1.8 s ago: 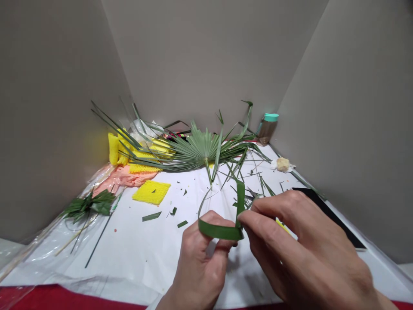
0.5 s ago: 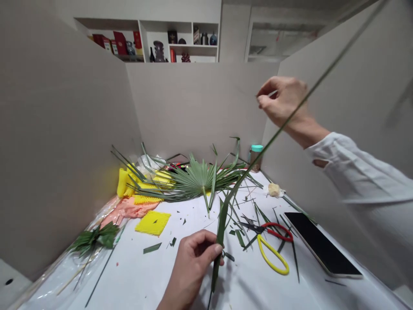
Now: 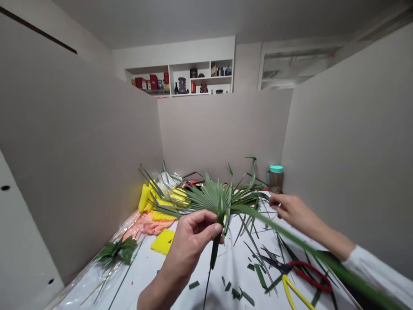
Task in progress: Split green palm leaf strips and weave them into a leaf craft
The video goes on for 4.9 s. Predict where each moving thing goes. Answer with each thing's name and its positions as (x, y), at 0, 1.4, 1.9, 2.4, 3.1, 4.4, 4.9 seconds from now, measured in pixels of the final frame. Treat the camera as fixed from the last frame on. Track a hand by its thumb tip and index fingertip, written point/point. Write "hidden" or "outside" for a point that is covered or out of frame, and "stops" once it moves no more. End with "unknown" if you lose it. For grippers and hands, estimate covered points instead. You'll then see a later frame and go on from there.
green palm leaf strip craft: (221, 222) (261, 209) (238, 197) (238, 195) (247, 200) (249, 203) (254, 204)
left hand: (226, 225)/(222, 228) (258, 215)/(262, 224) (234, 200)/(238, 204) (237, 199)/(239, 208) (245, 205)/(249, 211) (245, 206)/(250, 210) (245, 209)/(254, 212)
right hand: (265, 203)/(270, 207) (266, 181)/(262, 188) unknown

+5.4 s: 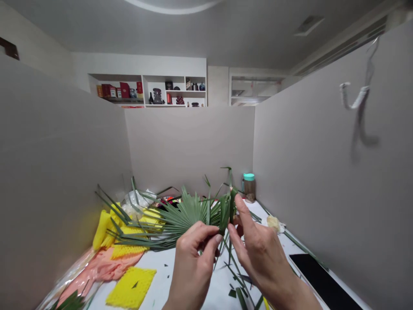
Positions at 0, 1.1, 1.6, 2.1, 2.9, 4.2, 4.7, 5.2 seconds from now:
green palm leaf strip craft: (223, 220) (186, 215) (191, 224) (208, 212) (210, 215) (214, 219) (207, 221) (205, 223)
left hand: (221, 231)/(225, 241) (185, 211)/(188, 211) (199, 219)/(201, 227) (205, 223)/(212, 225) (205, 225)/(212, 226) (209, 226)/(216, 225) (206, 224)/(210, 226) (205, 221)/(207, 218)

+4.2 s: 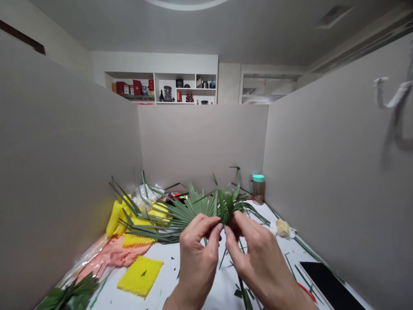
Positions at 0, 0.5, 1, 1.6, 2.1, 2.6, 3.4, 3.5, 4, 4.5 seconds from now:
green palm leaf strip craft: (225, 216) (219, 218) (217, 219) (223, 221) (227, 225) (231, 228) (239, 234) (240, 236) (245, 238) (247, 243)
left hand: (219, 223)/(227, 223) (217, 220)/(222, 223) (216, 218)/(219, 215) (222, 224)/(221, 219) (227, 230)/(227, 230) (232, 232)/(232, 234) (240, 239)/(240, 237) (241, 240)/(241, 237) (242, 244)/(246, 241) (248, 247)/(246, 242)
right hand: (230, 227)/(231, 240) (225, 258)/(223, 272) unknown

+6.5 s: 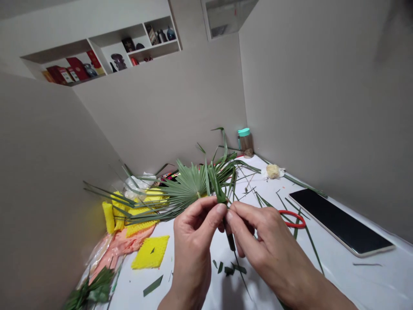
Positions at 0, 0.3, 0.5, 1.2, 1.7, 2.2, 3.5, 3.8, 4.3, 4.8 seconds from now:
green palm leaf strip craft: (223, 200) (223, 203) (223, 203) (218, 200) (223, 202) (216, 212) (218, 219) (219, 222) (224, 206) (224, 209)
left hand: (226, 203)/(225, 202) (227, 205)/(222, 202) (226, 205)/(222, 202) (226, 209)/(220, 206) (231, 208)/(230, 210) (217, 200)/(221, 209) (217, 204)/(224, 217) (219, 204)/(224, 220) (233, 211)/(233, 211) (229, 214)/(225, 208)
right hand: (227, 212)/(234, 243) (228, 211)/(231, 241) (228, 212)/(234, 244) (229, 219)/(236, 245) (229, 219)/(241, 250) (221, 224)/(233, 253) (222, 233)/(235, 271) (223, 239)/(238, 283) (229, 226)/(246, 263) (229, 229)/(243, 268)

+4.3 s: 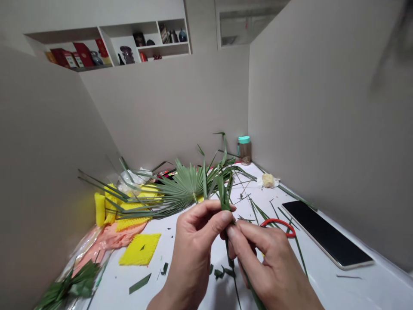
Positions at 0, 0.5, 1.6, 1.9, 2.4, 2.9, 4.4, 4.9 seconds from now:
green palm leaf strip craft: (226, 207) (226, 209) (233, 212) (236, 216) (220, 201) (204, 198) (196, 214) (200, 217)
left hand: (236, 211)/(236, 211) (232, 214)/(228, 208) (232, 216)/(220, 214) (236, 219)/(228, 215) (220, 200)/(216, 201) (207, 198)/(201, 196) (193, 215)/(191, 222) (203, 215)/(199, 223)
right hand: (229, 226)/(243, 263) (229, 229)/(240, 267) (232, 213)/(231, 214) (235, 213)/(239, 220) (218, 199)/(225, 208) (212, 192)/(211, 196) (357, 211)/(312, 185) (381, 210)/(361, 212)

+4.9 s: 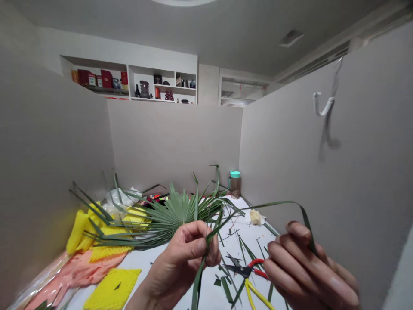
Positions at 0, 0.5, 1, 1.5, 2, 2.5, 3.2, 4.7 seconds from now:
green palm leaf strip craft: (210, 239) (218, 249) (227, 249) (233, 247) (229, 246) (227, 244) (220, 242) (222, 243)
left hand: (212, 237)/(206, 246) (222, 246)/(214, 256) (228, 251)/(223, 257) (233, 253)/(229, 225) (229, 253)/(230, 220) (230, 250)/(229, 219) (224, 239)/(221, 220) (225, 242)/(221, 249)
right hand: (315, 239)/(307, 240) (317, 240)/(282, 192) (237, 238)/(237, 193) (246, 234)/(239, 196) (240, 231)/(229, 201) (236, 233)/(220, 202) (235, 231)/(225, 219) (234, 233)/(222, 219)

